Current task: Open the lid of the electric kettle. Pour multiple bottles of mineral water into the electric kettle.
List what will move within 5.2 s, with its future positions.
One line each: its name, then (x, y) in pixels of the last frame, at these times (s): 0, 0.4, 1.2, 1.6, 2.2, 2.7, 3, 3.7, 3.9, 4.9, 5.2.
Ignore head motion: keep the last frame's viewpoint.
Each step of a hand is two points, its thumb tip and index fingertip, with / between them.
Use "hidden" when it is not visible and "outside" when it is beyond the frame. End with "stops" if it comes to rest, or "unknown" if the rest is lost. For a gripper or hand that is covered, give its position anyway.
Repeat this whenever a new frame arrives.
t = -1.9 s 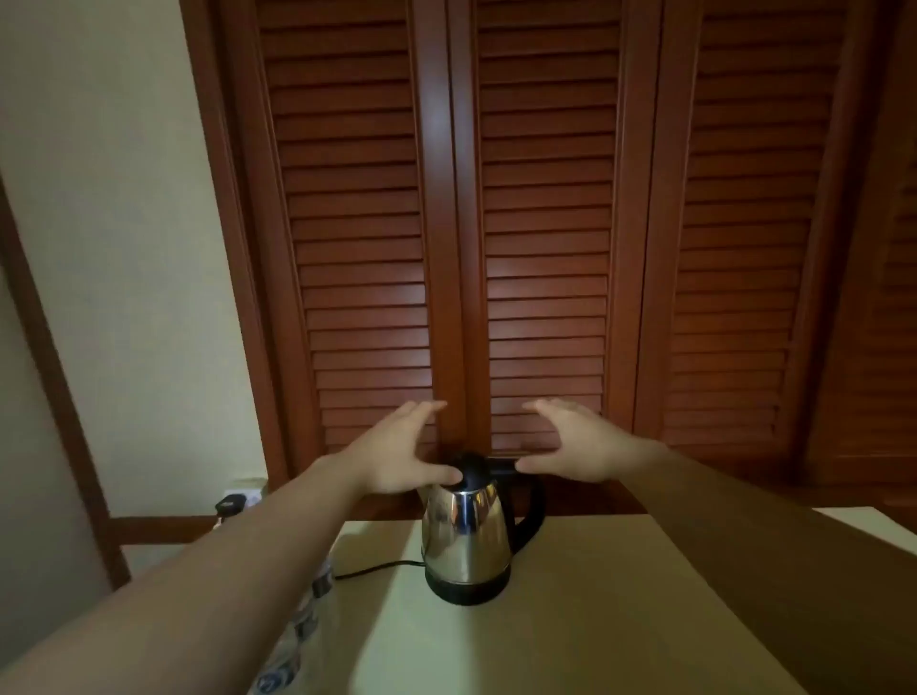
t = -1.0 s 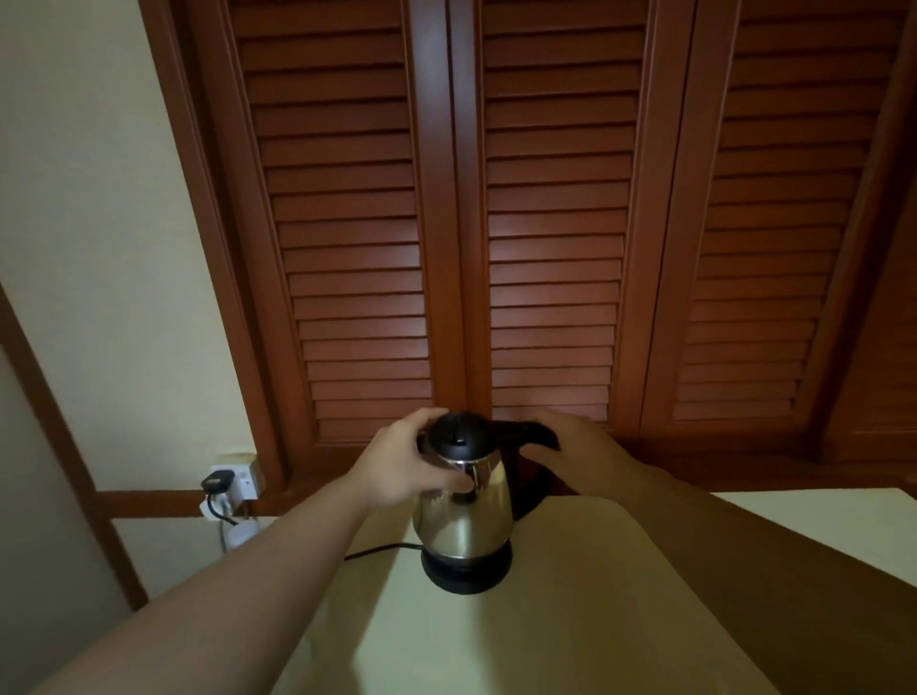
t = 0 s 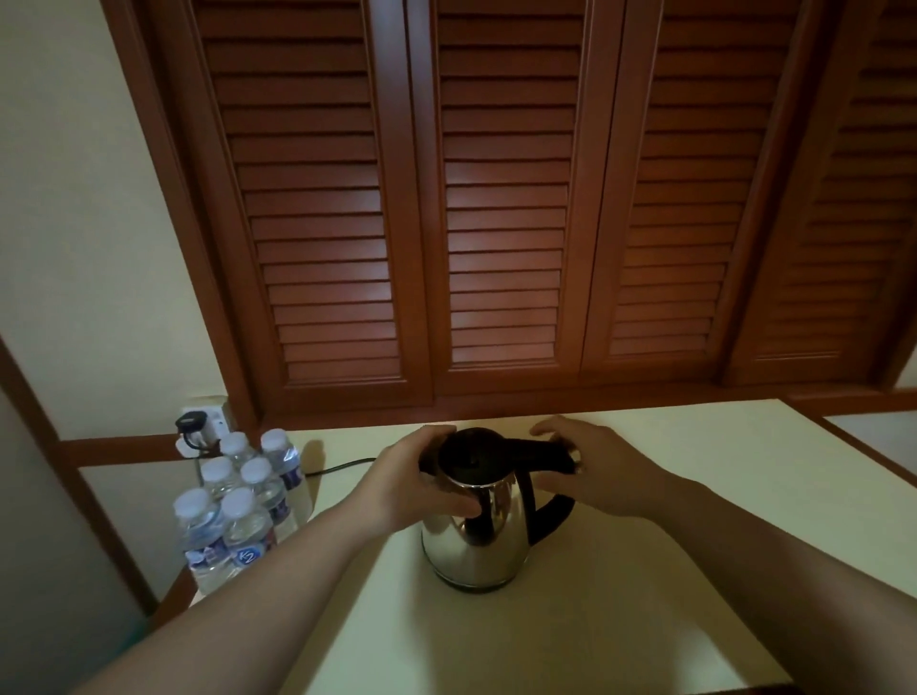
stainless steel electric kettle: (477, 517) (476, 521) (497, 495) (507, 480) (500, 477) stops
water bottle with blue label: (249, 536) (249, 536) (249, 536) (249, 536) (249, 536) (249, 536) (254, 545) (430, 555) (440, 552) (439, 550) (435, 540)
white bottle cap: (238, 502) (238, 502) (238, 502) (238, 502) (238, 502) (238, 502) hidden hidden hidden (482, 518) (511, 586)
left hand: (478, 512)/(459, 429) (467, 515)/(454, 442) (490, 489)/(473, 423) (504, 484)/(448, 416) (355, 654)/(350, 603) (266, 689)/(270, 623) (269, 693)/(273, 626) (451, 585)/(430, 529) (457, 589)/(437, 539) (453, 592)/(430, 543) (452, 576)/(431, 539)
right hand: (532, 478)/(526, 436) (497, 512)/(450, 443) (551, 486)/(560, 393) (559, 490)/(592, 417) (420, 605)/(426, 582) (242, 534)/(252, 480) (224, 515)/(243, 522) (392, 516)/(434, 507) (412, 520)/(440, 512) (474, 523)/(473, 512) (496, 606)/(505, 570)

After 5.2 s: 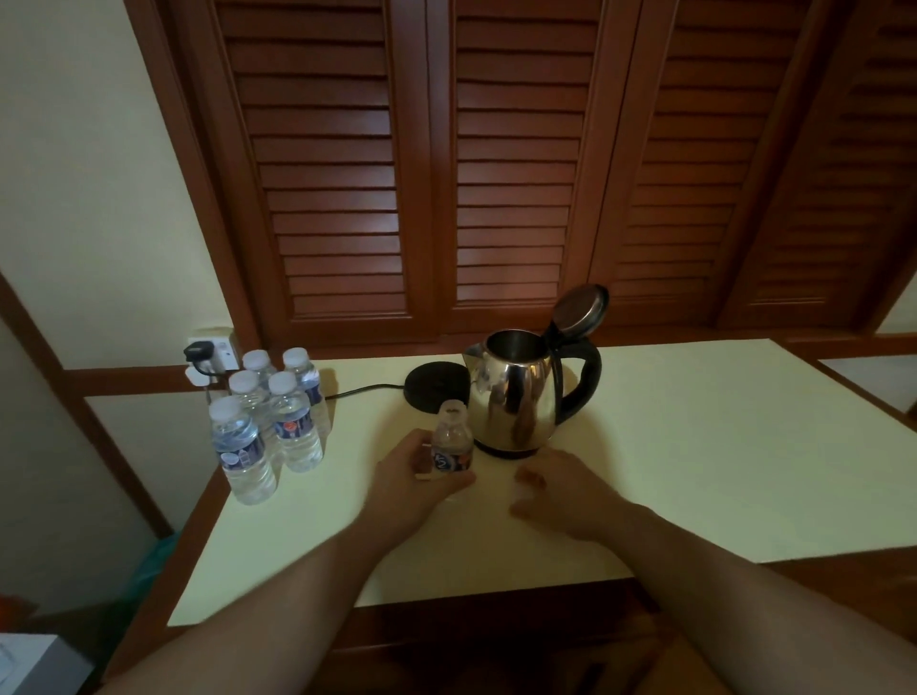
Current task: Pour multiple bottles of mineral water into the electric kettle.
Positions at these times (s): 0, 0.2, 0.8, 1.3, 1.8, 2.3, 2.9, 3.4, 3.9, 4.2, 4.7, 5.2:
water bottle with blue label: (451, 451) (448, 410) (446, 324) (443, 306) (450, 303) (464, 305) (477, 302) (482, 309) (422, 385) (418, 442) (426, 452) (423, 452)
white bottle cap: (521, 490) hidden hidden hidden hidden hidden hidden hidden hidden hidden (465, 422) (469, 435)
left hand: (471, 477)/(450, 446) (466, 435)/(447, 408) (450, 348)/(449, 296) (444, 328)/(447, 276) (447, 321)/(458, 268) (457, 319)/(476, 271) (464, 313)/(497, 268) (475, 322)/(503, 277) (443, 397)/(415, 378) (436, 457)/(414, 436) (437, 476)/(426, 437) (430, 480)/(428, 434)
right hand: (509, 505)/(516, 477) (533, 472)/(550, 462) (560, 478)/(575, 438) (566, 479)/(575, 437) (560, 478)/(575, 437) (561, 478)/(576, 437) (561, 478)/(575, 438) (564, 477)/(575, 436) (564, 459)/(567, 468) (506, 488)/(514, 481) (476, 420)/(472, 409) (466, 434)/(467, 430)

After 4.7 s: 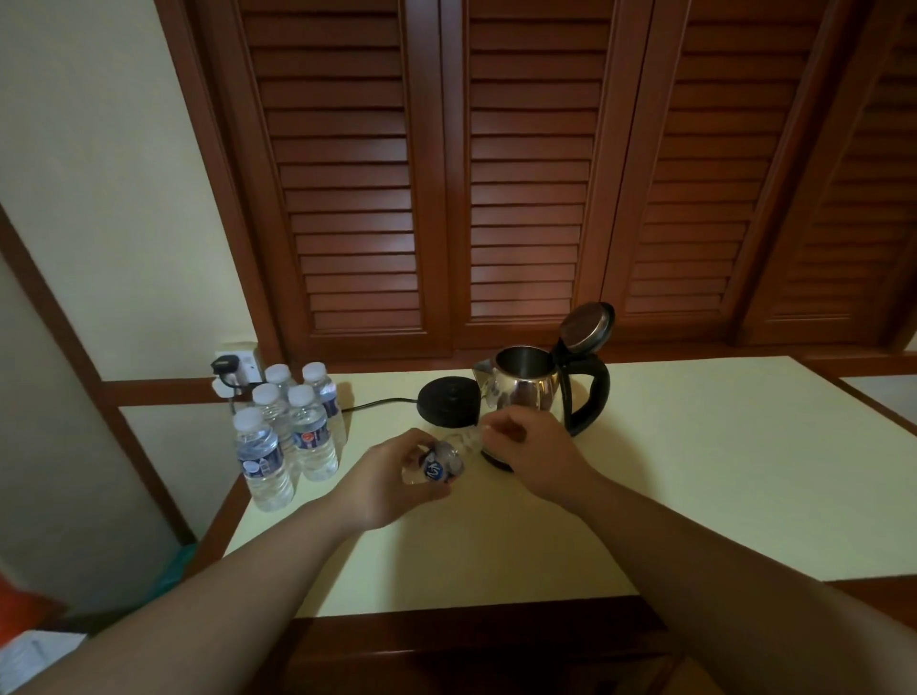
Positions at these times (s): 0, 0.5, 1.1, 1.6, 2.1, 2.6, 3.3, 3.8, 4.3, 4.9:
water bottle with blue label: (437, 464) (433, 464) (481, 468) (583, 464) (699, 418) (667, 363) (659, 355) stops
water bottle with blue label: (264, 460) (264, 460) (264, 460) (264, 460) (264, 460) (264, 460) (264, 460) (264, 460) (264, 460) (323, 466)
white bottle cap: (474, 436) (477, 448) (525, 459) (633, 416) (720, 381) (676, 331) (668, 323) stops
white bottle cap: (248, 418) (248, 418) (248, 418) (248, 418) (248, 418) (248, 418) (248, 418) (248, 418) (248, 418) (313, 424)
left hand: (447, 488)/(437, 450) (440, 491)/(439, 446) (488, 496)/(488, 446) (597, 491)/(588, 439) (726, 435)/(692, 414) (683, 379)/(662, 364) (657, 449)/(641, 430) (518, 522)/(516, 505) (299, 521)/(277, 533) (340, 484)/(314, 466)
right hand: (485, 433)/(482, 423) (475, 447)/(477, 443) (526, 444)/(536, 473) (622, 443)/(637, 450) (738, 445)/(741, 417) (736, 436)/(732, 404) (731, 437)/(729, 412) (548, 500)/(548, 504) (403, 506)/(408, 474) (388, 453)/(394, 440)

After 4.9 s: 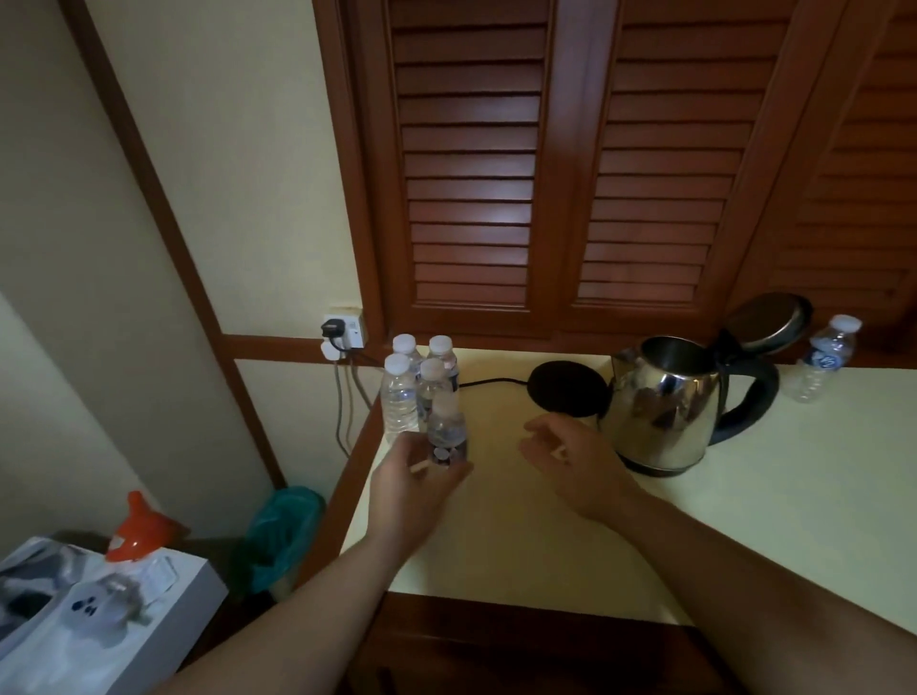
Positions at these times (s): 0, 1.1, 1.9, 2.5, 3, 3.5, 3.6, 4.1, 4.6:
water bottle with blue label: (447, 444) (524, 459) (529, 454) (567, 370) (601, 329) (605, 321) (606, 318) (612, 315) (620, 313)
white bottle cap: (444, 401) hidden (582, 498) hidden hidden (602, 493) stops
left hand: (467, 465)/(439, 443) (537, 488)/(521, 447) (543, 483)/(527, 443) (585, 397)/(565, 356) (605, 353)/(606, 300) (606, 342)/(613, 286) (609, 339)/(615, 283) (614, 336)/(624, 277) (618, 331)/(640, 274)
right hand: (521, 440)/(523, 427) (501, 412)/(548, 408) (586, 503)/(580, 483) (699, 492)/(726, 462) (707, 493)/(732, 453) stops

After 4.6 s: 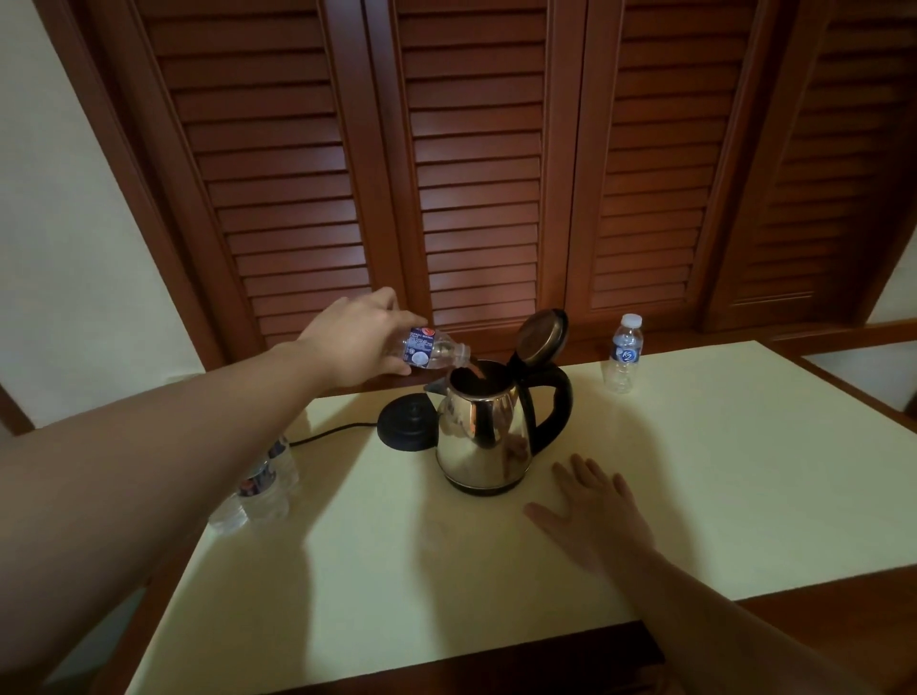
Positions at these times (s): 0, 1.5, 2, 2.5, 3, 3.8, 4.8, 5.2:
water bottle with blue label: (418, 348) (437, 339) (379, 406) (345, 479) (382, 495) (603, 474) (623, 386) (600, 361)
white bottle cap: (431, 527) (431, 527) (428, 506) (425, 483) (422, 457) (646, 452) (635, 353) (601, 330)
left hand: (414, 367)/(428, 309) (430, 356)/(448, 307) (395, 433)/(372, 413) (359, 507)/(339, 474) (388, 524)/(382, 477) (621, 500)/(610, 455) (641, 404)/(618, 390) (617, 377)/(592, 363)
right hand: (532, 500)/(557, 456) (533, 499)/(557, 455) (534, 501)/(548, 473) (423, 541)/(439, 530) (422, 457)/(424, 445) (646, 457)/(647, 458) (682, 425)/(684, 399) (682, 425)/(681, 398)

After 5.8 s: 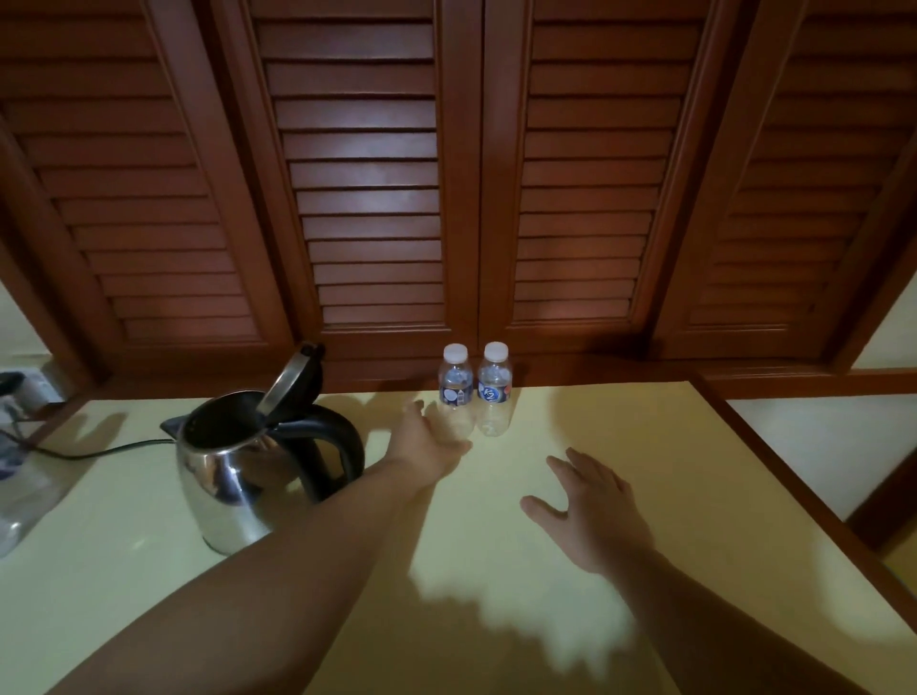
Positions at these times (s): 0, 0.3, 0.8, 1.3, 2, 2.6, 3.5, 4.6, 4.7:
clear unlabeled water bottle: outside outside outside outside outside outside outside (56, 460) (76, 429)
left hand: (471, 445)/(425, 403) (429, 539)/(425, 510) (180, 666)/(209, 624) outside outside outside/(2, 596) (4, 656)/(11, 600) (75, 497)/(68, 446) (88, 470)/(90, 406)
right hand: (528, 498)/(550, 455) (528, 501)/(542, 475) (226, 642)/(261, 615) (50, 642)/(114, 568) (52, 651)/(113, 577) outside outside (265, 598)/(345, 526) (262, 599)/(343, 522)

